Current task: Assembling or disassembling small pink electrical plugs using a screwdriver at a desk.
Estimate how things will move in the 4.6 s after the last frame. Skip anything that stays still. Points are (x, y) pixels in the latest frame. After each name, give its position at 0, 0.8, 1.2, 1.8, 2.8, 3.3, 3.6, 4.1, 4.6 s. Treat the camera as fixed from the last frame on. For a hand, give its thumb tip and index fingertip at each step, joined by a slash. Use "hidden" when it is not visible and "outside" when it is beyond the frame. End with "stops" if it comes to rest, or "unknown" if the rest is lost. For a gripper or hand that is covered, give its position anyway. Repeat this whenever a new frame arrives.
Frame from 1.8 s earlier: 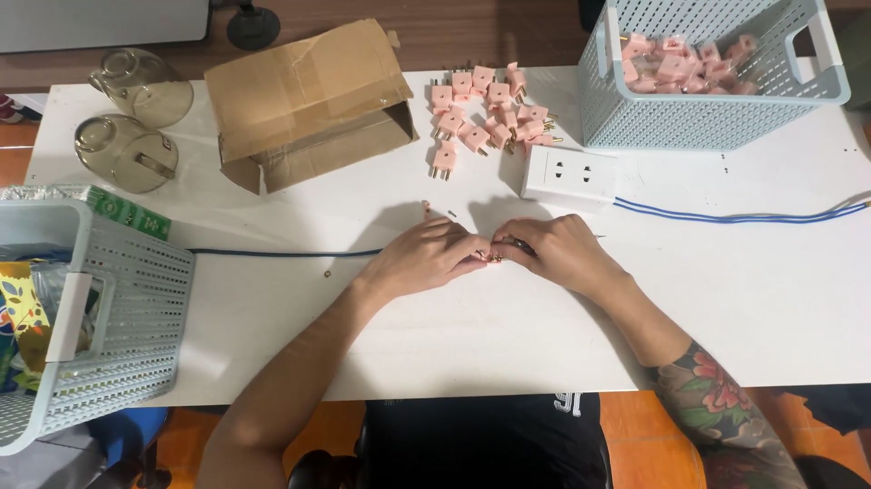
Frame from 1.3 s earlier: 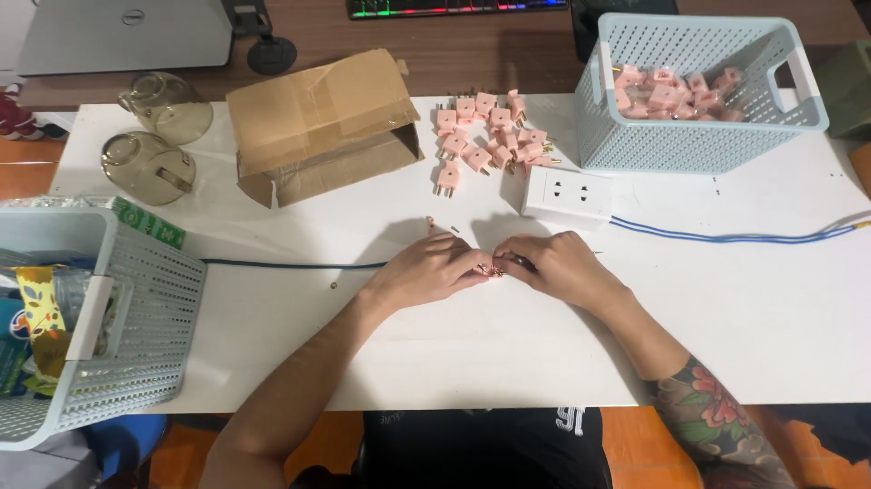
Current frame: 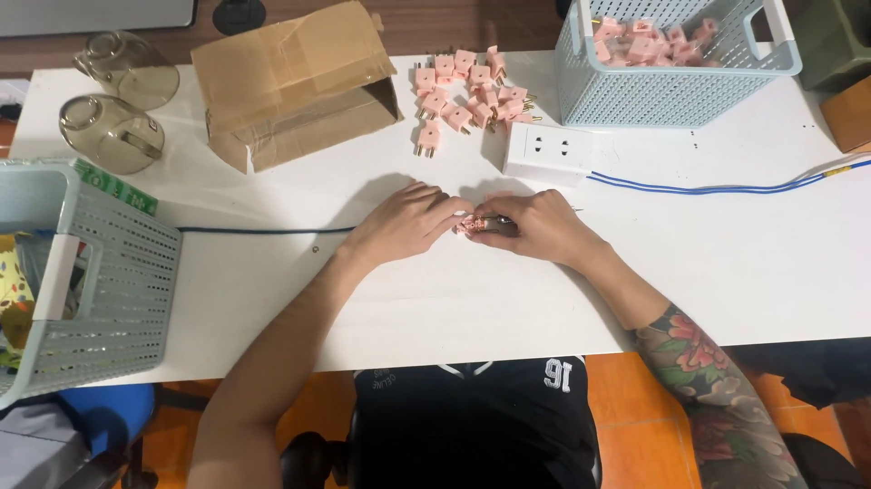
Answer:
clear-handled screwdriver: (498, 223) (512, 221) (526, 180) (539, 167) (515, 187) (517, 187) (516, 187) (498, 204) (508, 199)
blue cable with stripped ends: (279, 231) (266, 220) (290, 214) stops
left hand: (461, 221)/(466, 210) (407, 203)/(407, 183) (454, 211)/(453, 191) (487, 233)/(485, 208) (485, 231)/(476, 216) stops
right hand: (473, 240)/(478, 215) (489, 239)/(491, 205) (510, 192)/(506, 143) (528, 175)/(529, 146) (512, 192)/(501, 167) (516, 191)/(502, 166) (516, 190)/(504, 166) (495, 211)/(490, 190) (521, 196)/(502, 175)

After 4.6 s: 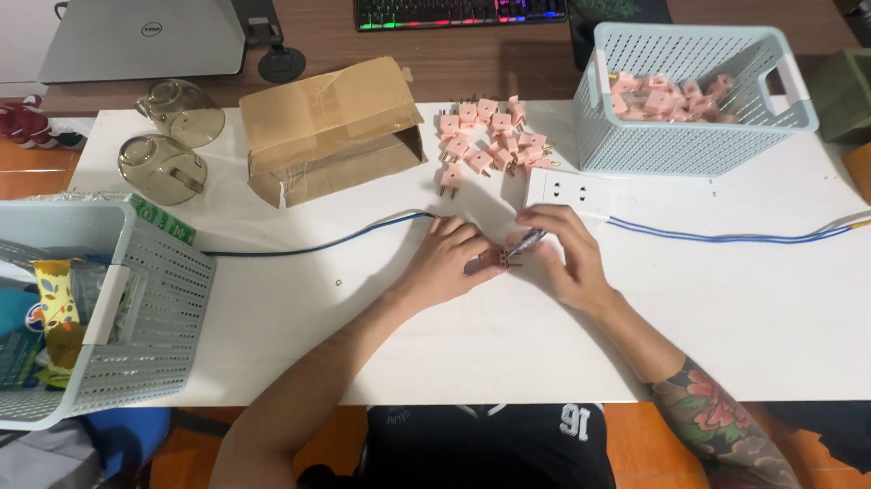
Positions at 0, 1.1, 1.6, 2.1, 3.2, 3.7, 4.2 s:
pink two-pin plug: (495, 258) (493, 258) (491, 259) (492, 259) (494, 242) (442, 185) (443, 180)
pink plug cover: hidden (513, 236) (496, 254) (495, 256) (495, 241) (441, 185) (442, 180)
clear-handled screwdriver: (525, 242) (550, 243) (520, 257) (520, 254) (528, 245) (463, 222) (479, 228)
left hand: (501, 273)/(490, 256) (449, 254)/(456, 224) (453, 237)/(451, 232) (465, 244)/(455, 242) (488, 249)/(499, 237) (441, 195)/(436, 173) (440, 192)/(438, 173)
right hand: (539, 239)/(521, 218) (516, 254)/(513, 229) (499, 269)/(493, 246) (504, 273)/(504, 246) (495, 257)/(498, 230) (453, 227)/(456, 215) (465, 233)/(467, 227)

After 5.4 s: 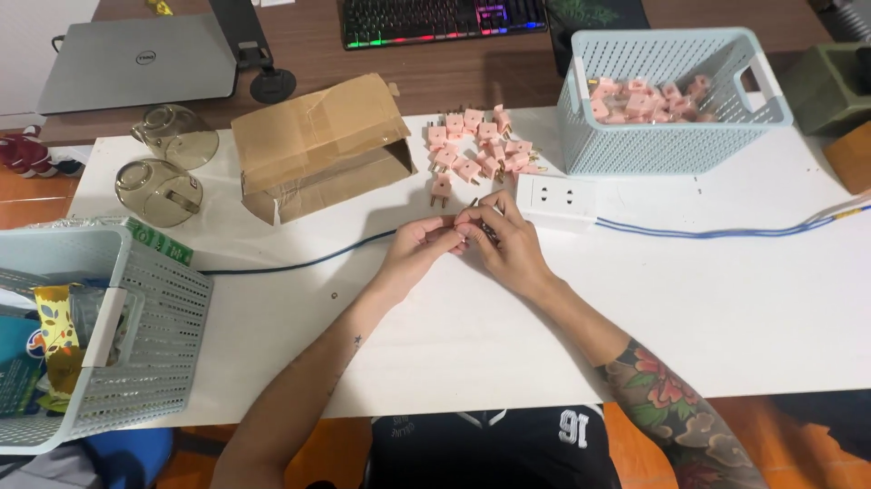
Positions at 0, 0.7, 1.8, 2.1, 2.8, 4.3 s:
pink two-pin plug: (459, 234) (456, 216) (437, 189) (426, 186) stops
pink plug cover: hidden (456, 216) (437, 189) (426, 186) stops
clear-handled screwdriver: (485, 225) (489, 226) (528, 181) (545, 188) (483, 214) (476, 208)
left hand: (463, 232)/(469, 220) (459, 224)/(461, 214) (430, 201)/(435, 191) (420, 193)/(428, 183) (420, 198)/(423, 187) (430, 205)/(422, 194)
right hand: (461, 226)/(459, 221) (464, 221)/(464, 215) (514, 186)/(506, 174) (521, 190)/(534, 181) (480, 217)/(476, 206) (485, 220)/(480, 209)

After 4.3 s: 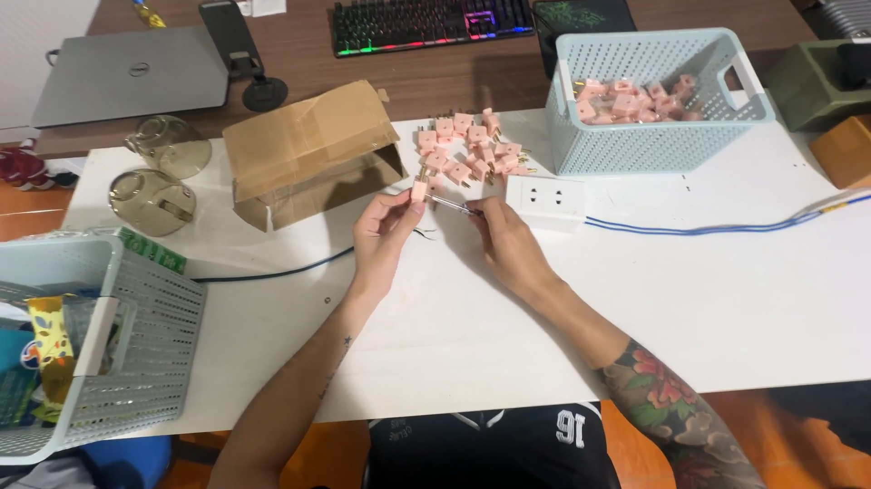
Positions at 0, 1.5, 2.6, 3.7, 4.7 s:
clear-handled screwdriver: (465, 209) (458, 213) (456, 230) (453, 232) (458, 226)
left hand: (420, 208)/(412, 196) (424, 216)/(418, 206) (400, 217)/(404, 208) stops
right hand: (475, 221)/(470, 210) (467, 217)/(460, 213) (451, 235)/(448, 236) (448, 245)/(458, 230) (449, 236)/(457, 225)

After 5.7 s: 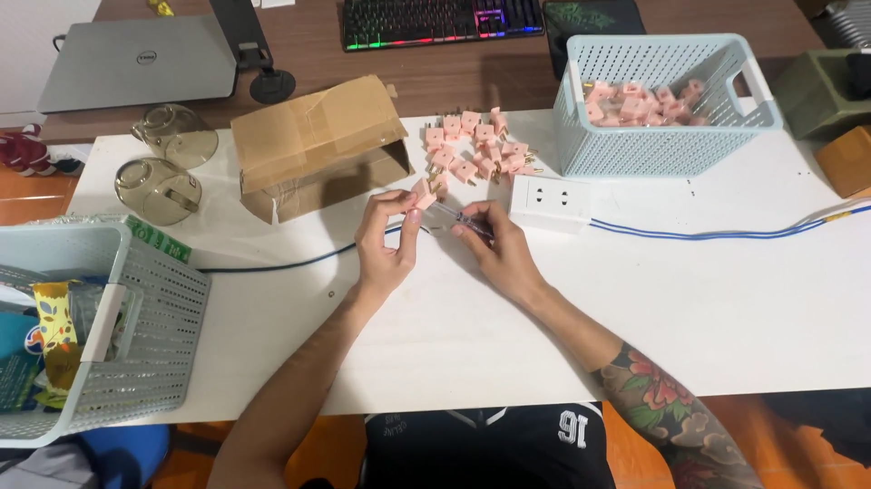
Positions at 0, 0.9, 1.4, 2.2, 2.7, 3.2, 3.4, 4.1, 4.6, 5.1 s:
pink two-pin plug: (423, 196) (419, 192) (413, 193) (451, 221) (394, 200) (306, 158) hidden hidden hidden hidden
pink plug cover: (423, 196) (419, 192) (413, 193) (451, 221) (394, 200) (306, 158) hidden hidden hidden hidden
clear-handled screwdriver: (465, 221) (464, 221) (446, 230) (469, 247) (469, 247) (469, 247) (469, 247) (469, 247) (469, 247) (478, 244)
left hand: (413, 209)/(415, 200) (408, 208)/(411, 200) (400, 207)/(403, 200) (435, 225)/(443, 221) (302, 192)/(300, 147) (274, 162)/(264, 156) (265, 158)/(261, 157) (235, 166)/(220, 140) unknown
right hand: (453, 227)/(460, 214) (456, 225)/(457, 220) (454, 229)/(447, 244) (474, 242)/(466, 203) (403, 209)/(400, 188) (308, 164)/(314, 154) (292, 158)/(293, 144) (329, 193)/(330, 179) (481, 246)/(475, 240) (485, 253)/(489, 237)

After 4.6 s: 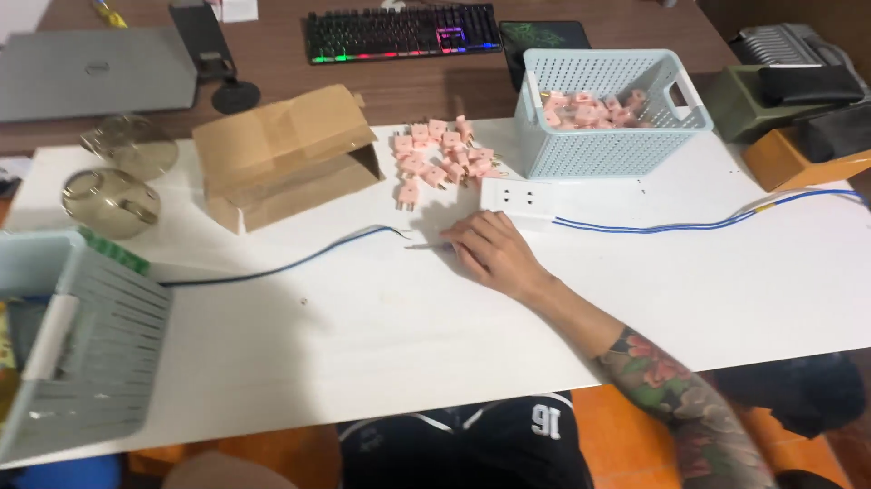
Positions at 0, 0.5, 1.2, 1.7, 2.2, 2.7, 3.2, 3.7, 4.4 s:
clear-handled screwdriver: (441, 246) (450, 244) (496, 167) (502, 190) (482, 211) (473, 217) (470, 230) stops
pink two-pin plug: (408, 194) (408, 194) (412, 191) (449, 233) (453, 248) (456, 258) (459, 265) stops
right hand: (453, 245)/(447, 239) (458, 253)/(461, 237) (485, 172)/(492, 160) (500, 194)/(503, 165) (478, 222)/(479, 195) (471, 227)/(474, 199) (464, 235)/(463, 219) stops

